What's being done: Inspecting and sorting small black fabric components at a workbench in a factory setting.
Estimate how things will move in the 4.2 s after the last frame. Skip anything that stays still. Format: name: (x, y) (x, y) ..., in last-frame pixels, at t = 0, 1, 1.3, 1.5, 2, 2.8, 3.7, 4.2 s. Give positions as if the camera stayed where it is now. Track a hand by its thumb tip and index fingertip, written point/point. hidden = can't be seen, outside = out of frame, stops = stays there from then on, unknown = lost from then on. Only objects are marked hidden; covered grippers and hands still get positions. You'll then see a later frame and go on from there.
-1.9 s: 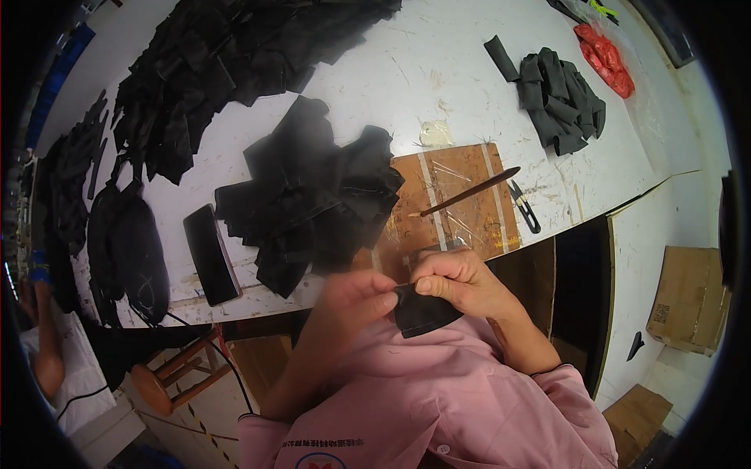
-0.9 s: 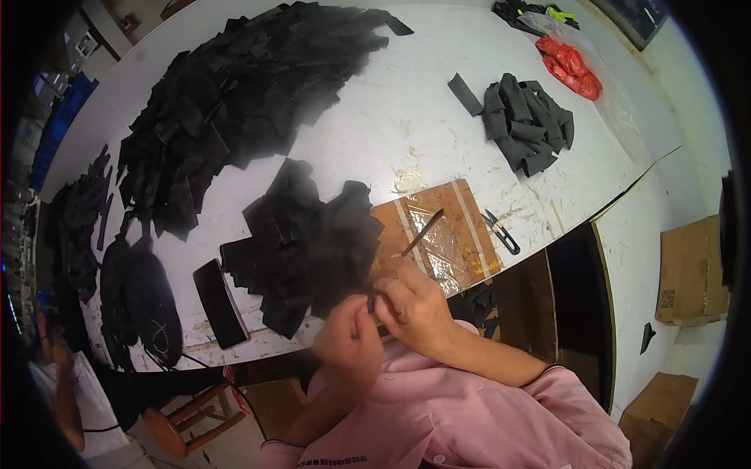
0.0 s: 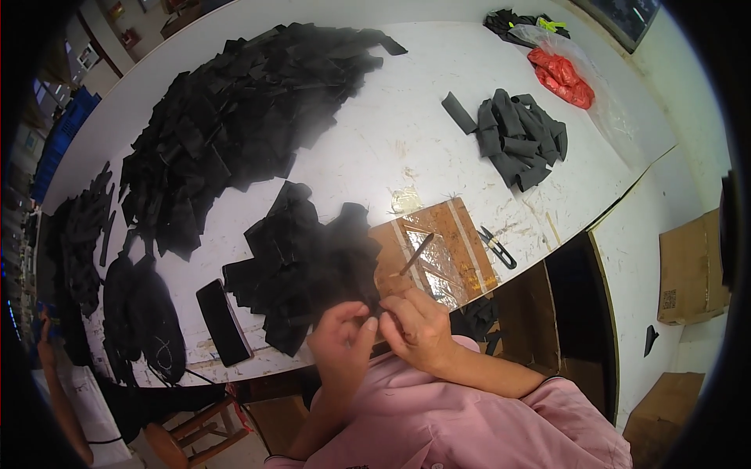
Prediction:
black fabric sleeve piece: (375, 312) (369, 297) (373, 296) (377, 330) (406, 328) (398, 247) (396, 254) (432, 259)
left hand: (363, 320)/(361, 312) (362, 308)/(355, 295) (358, 316)/(346, 307) (369, 339)/(359, 319) (396, 330)/(395, 309) (375, 242)/(381, 230) (387, 253)/(385, 248) (445, 265)/(434, 260)
right hand: (387, 315)/(387, 305) (385, 305)/(385, 312) (382, 310)/(387, 318) (388, 317)/(390, 326) (412, 318)/(417, 313) (415, 230)/(415, 250) (417, 267)/(430, 240) (415, 275)/(427, 269)

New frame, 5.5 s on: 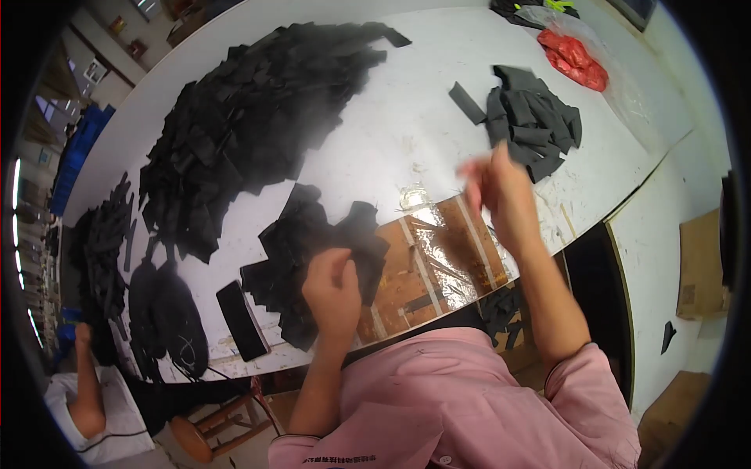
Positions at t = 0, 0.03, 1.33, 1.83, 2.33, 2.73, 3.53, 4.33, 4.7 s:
black fabric sleeve piece: (366, 260) (368, 260) (394, 339) (396, 301) (386, 325) (381, 292) (396, 336) (408, 270) (408, 264)
left hand: (349, 266)/(347, 255) (353, 266)/(350, 255) (384, 324)/(389, 319) (398, 326)/(391, 323) (381, 331)/(372, 315) (365, 318)/(363, 303) (389, 326)/(381, 313) (389, 274)/(400, 233) (395, 261)/(383, 230)
right hand: (503, 145)/(463, 180) (494, 173)/(461, 205) (412, 328)/(413, 322) (397, 326)/(401, 312) (396, 316)/(394, 312) (391, 308)/(392, 320) (403, 329)/(416, 322) (417, 240)/(418, 261) (408, 239)/(407, 258)

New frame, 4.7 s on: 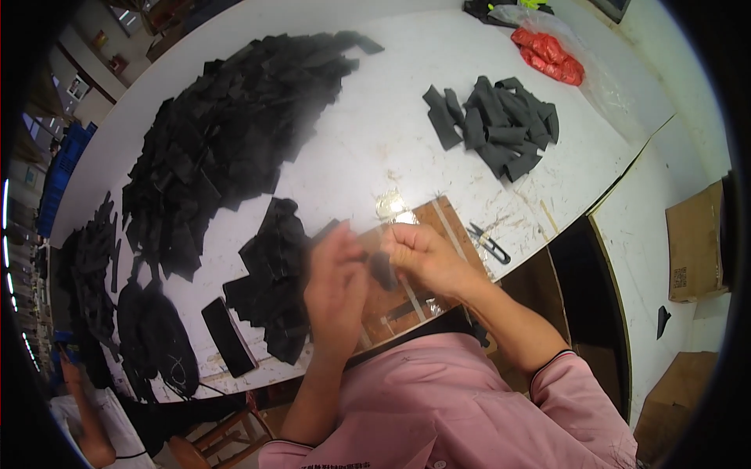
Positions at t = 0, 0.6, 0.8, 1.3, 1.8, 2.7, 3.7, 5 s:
black fabric sleeve piece: (381, 269) (376, 258) (398, 260) (364, 268) (505, 77) hidden hidden hidden
black fabric sleeve piece: hidden hidden hidden hidden (346, 259) (337, 290) (345, 295) (340, 300)
left hand: (368, 267)/(354, 236) (402, 268)/(400, 255) (415, 269)/(412, 262) (317, 262)/(338, 254) (348, 272)/(330, 255) (316, 320)/(316, 301) (330, 322)/(329, 314) (334, 319)/(327, 303)
right hand: (381, 244)/(382, 262) (390, 280)/(398, 268) (394, 280)/(400, 271) (382, 283)/(400, 269) (443, 197)/(424, 231) (334, 277)/(324, 273) (336, 281)/(331, 277) (349, 308)/(352, 309)

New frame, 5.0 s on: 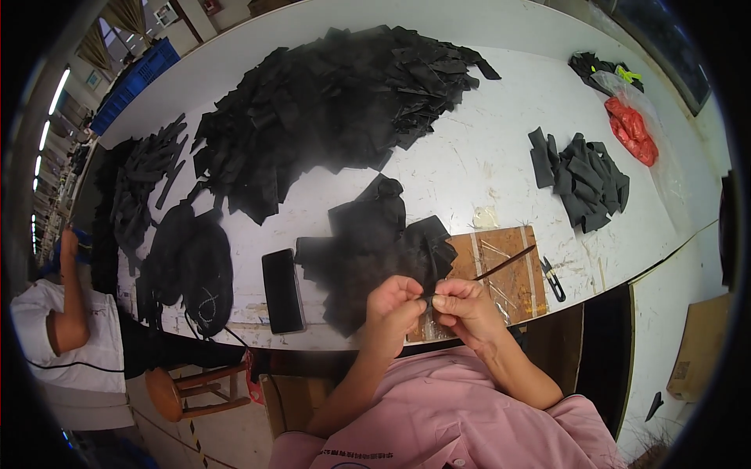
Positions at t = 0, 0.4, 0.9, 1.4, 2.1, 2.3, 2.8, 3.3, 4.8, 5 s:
black fabric sleeve piece: (429, 287) (433, 298) (463, 312) (467, 245) (461, 267) (476, 260) (468, 271) (466, 265) (561, 150) (561, 150)
left hand: (418, 303)/(417, 287) (428, 310)/(426, 290) (478, 298)/(478, 287) (486, 235)/(503, 218) (478, 259)/(481, 238) (499, 263)/(508, 242) (515, 270)/(512, 263) (506, 257)/(508, 241) (415, 270)/(412, 265) (398, 268)/(401, 260)
right hand: (434, 298)/(437, 299) (447, 294)/(444, 305) (498, 297)/(499, 298) (526, 237)/(522, 252) (490, 254)/(483, 266) (512, 253)/(507, 257) (497, 275)/(496, 270) (489, 276)/(495, 270) (452, 308)/(453, 326) (451, 274)/(428, 313)

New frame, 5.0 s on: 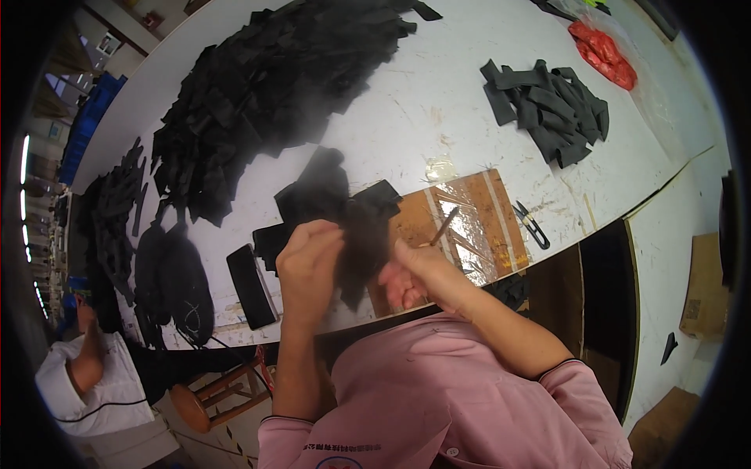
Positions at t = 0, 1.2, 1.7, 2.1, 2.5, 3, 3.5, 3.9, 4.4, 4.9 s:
black fabric sleeve piece: (361, 252) (386, 243) (376, 247) (362, 257) (353, 272) (350, 264) (342, 250) (353, 267) (338, 261) (342, 258)
left hand: (337, 245)/(340, 236) (365, 288)/(362, 276) (368, 268)/(363, 260) (352, 255)/(345, 245) (333, 255)/(322, 243) (330, 265)/(332, 247) (331, 255)/(330, 246) (343, 270)/(332, 246) (337, 253)/(328, 232) (334, 242)/(331, 230)
right hand: (400, 241)/(387, 285) (376, 252)/(377, 245) (376, 266)/(379, 260) (373, 248)/(372, 242) (350, 258)/(353, 251) (352, 254)/(348, 246) (348, 266)/(351, 273) (350, 250)/(353, 260) (341, 244)/(344, 241) (338, 248)/(342, 241)

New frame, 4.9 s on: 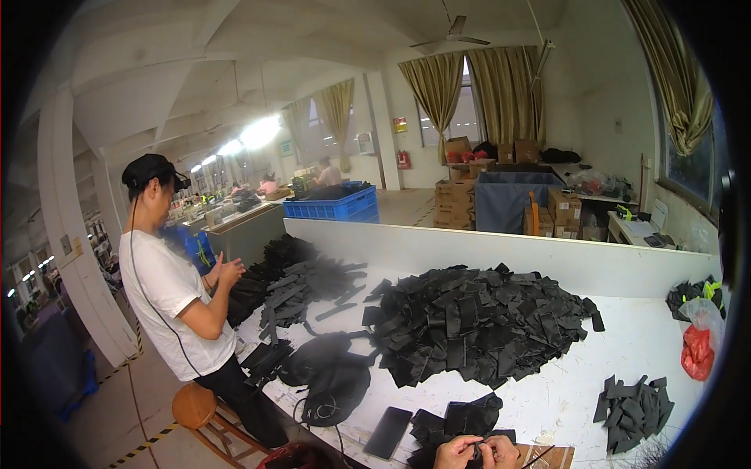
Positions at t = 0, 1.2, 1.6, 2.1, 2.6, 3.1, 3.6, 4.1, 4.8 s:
black fabric sleeve piece: (476, 453) outside (552, 446) (539, 450) (536, 454) (534, 462) (528, 457) (532, 459) (523, 457)
left hand: (476, 444)/(478, 437) outside (550, 439)/(559, 435) (540, 440)/(546, 436) (531, 444)/(537, 440) (531, 459)/(543, 449) (541, 463)/(544, 457) (544, 461)/(551, 449) (526, 439)/(531, 441)
right hand: (486, 446)/(488, 445) (527, 459)/(526, 465) (564, 437)/(558, 445) (549, 443)/(540, 452) (544, 448)/(539, 457) (545, 454)/(540, 458) (527, 468)/(532, 467) (524, 468)/(528, 466) (523, 464)/(533, 468)

